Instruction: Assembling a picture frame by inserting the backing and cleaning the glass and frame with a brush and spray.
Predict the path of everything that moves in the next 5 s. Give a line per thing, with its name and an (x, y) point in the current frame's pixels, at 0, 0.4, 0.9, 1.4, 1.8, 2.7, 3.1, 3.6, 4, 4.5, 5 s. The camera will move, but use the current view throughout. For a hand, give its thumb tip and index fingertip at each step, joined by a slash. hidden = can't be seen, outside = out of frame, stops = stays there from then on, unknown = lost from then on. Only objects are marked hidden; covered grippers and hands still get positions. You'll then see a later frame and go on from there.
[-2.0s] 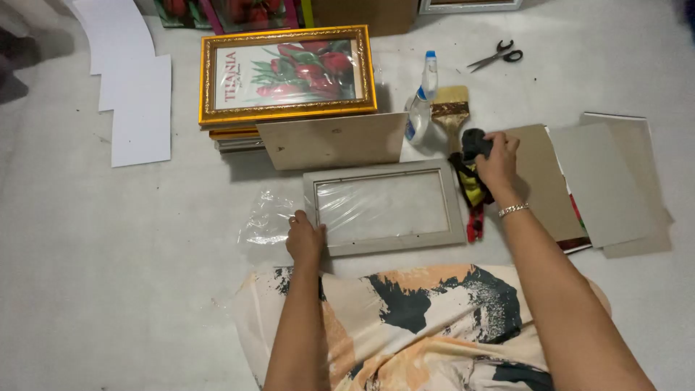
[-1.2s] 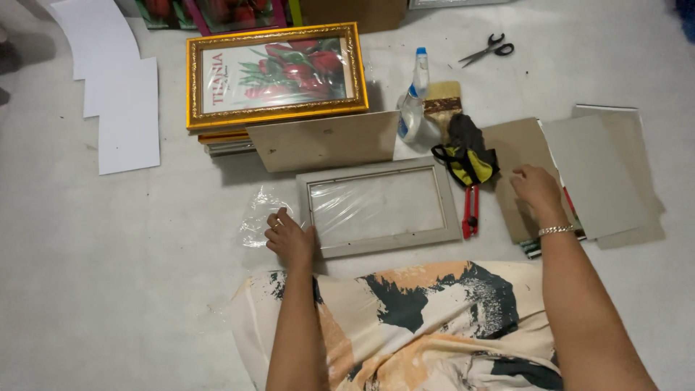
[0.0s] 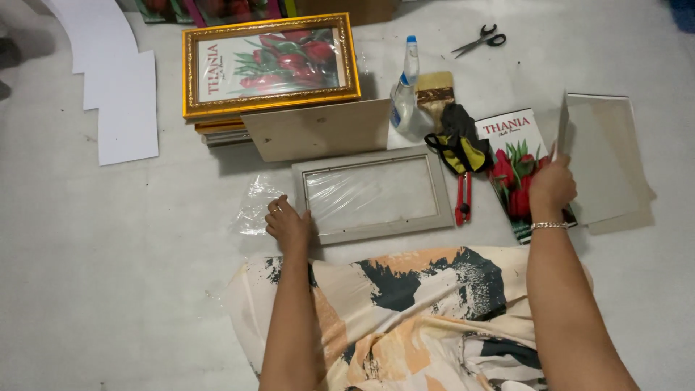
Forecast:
tulip print card with brown back: (561, 147) (503, 155) (367, 199) (364, 198) (369, 196) (372, 198) (370, 198) (371, 196) (377, 201) (382, 213) (385, 219)
left hand: (307, 214)/(285, 198) (306, 209)/(292, 201) (319, 219)/(308, 212) (317, 221)/(313, 212) (326, 225)/(318, 208) (331, 228)/(319, 206) (330, 227)/(318, 204) (331, 218)/(309, 201) (343, 212)/(331, 203) (342, 219)/(336, 209) (345, 222)/(340, 211)
right hand: (550, 160)/(558, 165) (537, 175)/(541, 156) (396, 225)/(381, 221) (413, 207)/(411, 200) (430, 204)/(433, 194) (423, 209)/(433, 192) (424, 207)/(433, 191) (434, 195)/(436, 186) (438, 197)/(442, 188) (414, 182)/(414, 172) (413, 169)/(419, 174)

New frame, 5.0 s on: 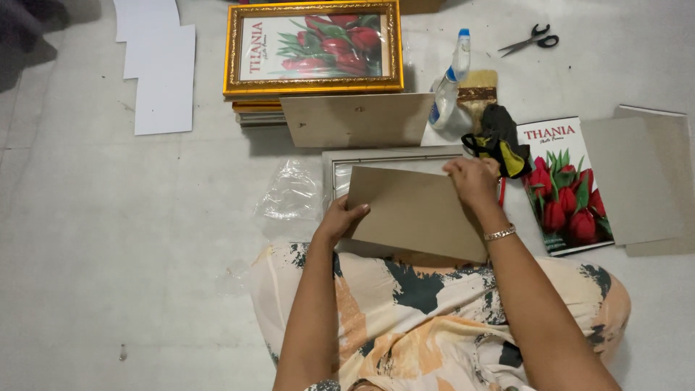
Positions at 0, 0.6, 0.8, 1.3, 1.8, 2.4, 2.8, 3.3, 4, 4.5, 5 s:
tulip print card with brown back: (413, 212) (412, 203) (411, 199) (400, 197) (400, 189) (398, 188) (394, 190) (396, 190) stops
clear plastic sheet: (288, 192) (288, 192) (288, 192) (288, 192) (288, 192) (289, 184) (294, 188) (303, 188) (389, 193) (401, 191) (394, 193)
left hand: (370, 211)/(366, 200) (366, 206)/(360, 193) (363, 205)/(357, 193) (333, 196)/(347, 194) (305, 189)/(294, 183) (329, 194)/(308, 192) (300, 198)/(283, 197) (284, 174)/(284, 180) (441, 195)/(442, 193) (384, 199)/(375, 176) (383, 198)/(364, 174)
right hand: (445, 164)/(450, 169) (496, 171)/(498, 186) (469, 193)/(472, 183) (458, 218)/(451, 195) (454, 210)/(453, 185) (407, 220)/(402, 202) (402, 226)/(399, 209) (405, 224)/(400, 209) (442, 190)/(446, 181) (469, 180)/(473, 172) (424, 200)/(427, 178)

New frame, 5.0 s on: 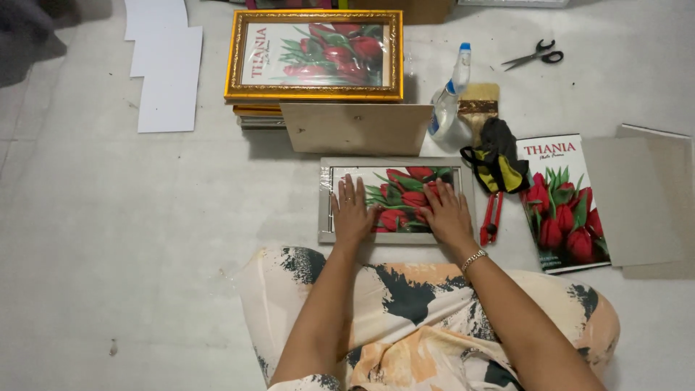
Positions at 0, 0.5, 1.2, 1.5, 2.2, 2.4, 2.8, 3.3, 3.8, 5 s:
tulip print card with brown back: (394, 200) (395, 199) (433, 196) (433, 196) (433, 196) (433, 196) (433, 196) (433, 196) (433, 196) hidden
wooden backing board: (355, 129) (355, 129) (358, 127) (357, 136) (344, 192) (348, 191) (363, 194) (366, 196) (365, 195) (391, 197)
left hand: (378, 204)/(360, 179) (358, 205)/(333, 190) (305, 125)/(277, 118) (297, 139)/(293, 130) (287, 176)/(283, 179) (291, 174)/(287, 175) (303, 180)/(300, 183) (311, 183)/(304, 184) (333, 202)/(297, 179) (359, 206)/(326, 182)
right hand: (419, 208)/(423, 186) (421, 208)/(429, 183) (422, 208)/(433, 186) (428, 203)/(434, 187) (440, 198)/(449, 186) (437, 199)/(445, 186) (442, 195)/(458, 179) (425, 206)/(439, 182) (426, 205)/(448, 176) (442, 208)/(451, 181)

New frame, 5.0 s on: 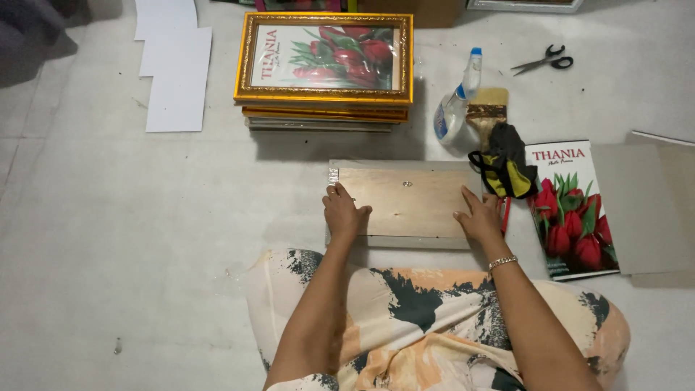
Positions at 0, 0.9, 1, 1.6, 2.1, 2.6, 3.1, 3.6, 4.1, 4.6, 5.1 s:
black and yellow cloth: (505, 162) (505, 162) (505, 162) (505, 162) (505, 162) (505, 162) (505, 162) (505, 162) (505, 162) (505, 162) (518, 152)
left hand: (370, 210)/(337, 186) (365, 211)/(345, 182) (359, 212)/(345, 182) (345, 223)/(335, 186) (344, 223)/(335, 185) (364, 210)/(358, 181) (356, 176)/(356, 168) (357, 177)/(355, 174) (357, 175)/(357, 172) (347, 224)/(325, 205) (338, 206)/(316, 194)
right hand: (453, 214)/(462, 187) (448, 211)/(464, 186) (448, 211)/(463, 187) (445, 213)/(455, 188) (444, 216)/(452, 188) (446, 218)/(454, 190) (446, 216)/(454, 189) (446, 216)/(454, 188) (446, 215)/(455, 188) (469, 183)/(463, 172) (472, 159)/(489, 148)

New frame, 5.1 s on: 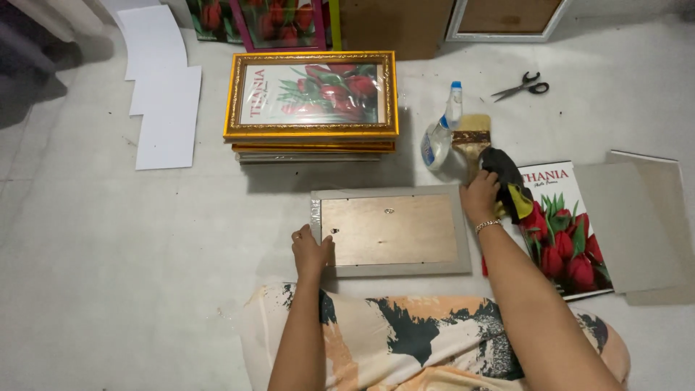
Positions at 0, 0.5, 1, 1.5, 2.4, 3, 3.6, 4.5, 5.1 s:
black and yellow cloth: (506, 180) (488, 195) stops
wide wooden paintbrush: (471, 140) (477, 143) (474, 211) (474, 264) (470, 184) (398, 254) (346, 259) (320, 197) (474, 190)
left hand: (331, 239)/(308, 227) (337, 246)/(308, 230) (336, 237)/(303, 225) (323, 228)/(292, 221) (310, 235)/(293, 219) (313, 235)/(295, 220) (306, 226)/(294, 218) (312, 225)/(295, 219) (314, 226)/(294, 219)
right hand: (462, 186)/(478, 175) (497, 146)/(506, 145) (461, 201)/(473, 206) (468, 259)/(460, 247) (457, 180)/(466, 162) (395, 259)/(394, 248) (344, 252)/(348, 251) (323, 203)/(319, 191) (476, 197)/(480, 188)

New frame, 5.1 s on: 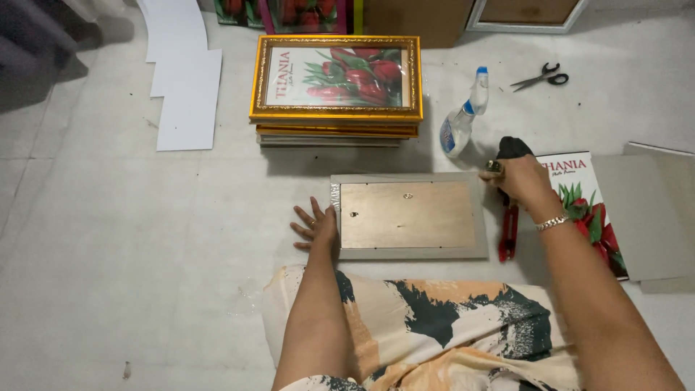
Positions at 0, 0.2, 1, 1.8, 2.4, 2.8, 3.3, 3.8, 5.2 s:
wide wooden paintbrush: (492, 174) (470, 178) (399, 175) (473, 171) (428, 170) (402, 170) (376, 172) (357, 184) (480, 192)
right hand: (494, 181)/(497, 172) (473, 187)/(477, 175) (397, 181)/(396, 172) (469, 171)/(481, 166) (429, 172)/(431, 159) (395, 168)/(405, 163) (376, 175)/(377, 165) (352, 178)/(356, 173) (471, 191)/(477, 194)

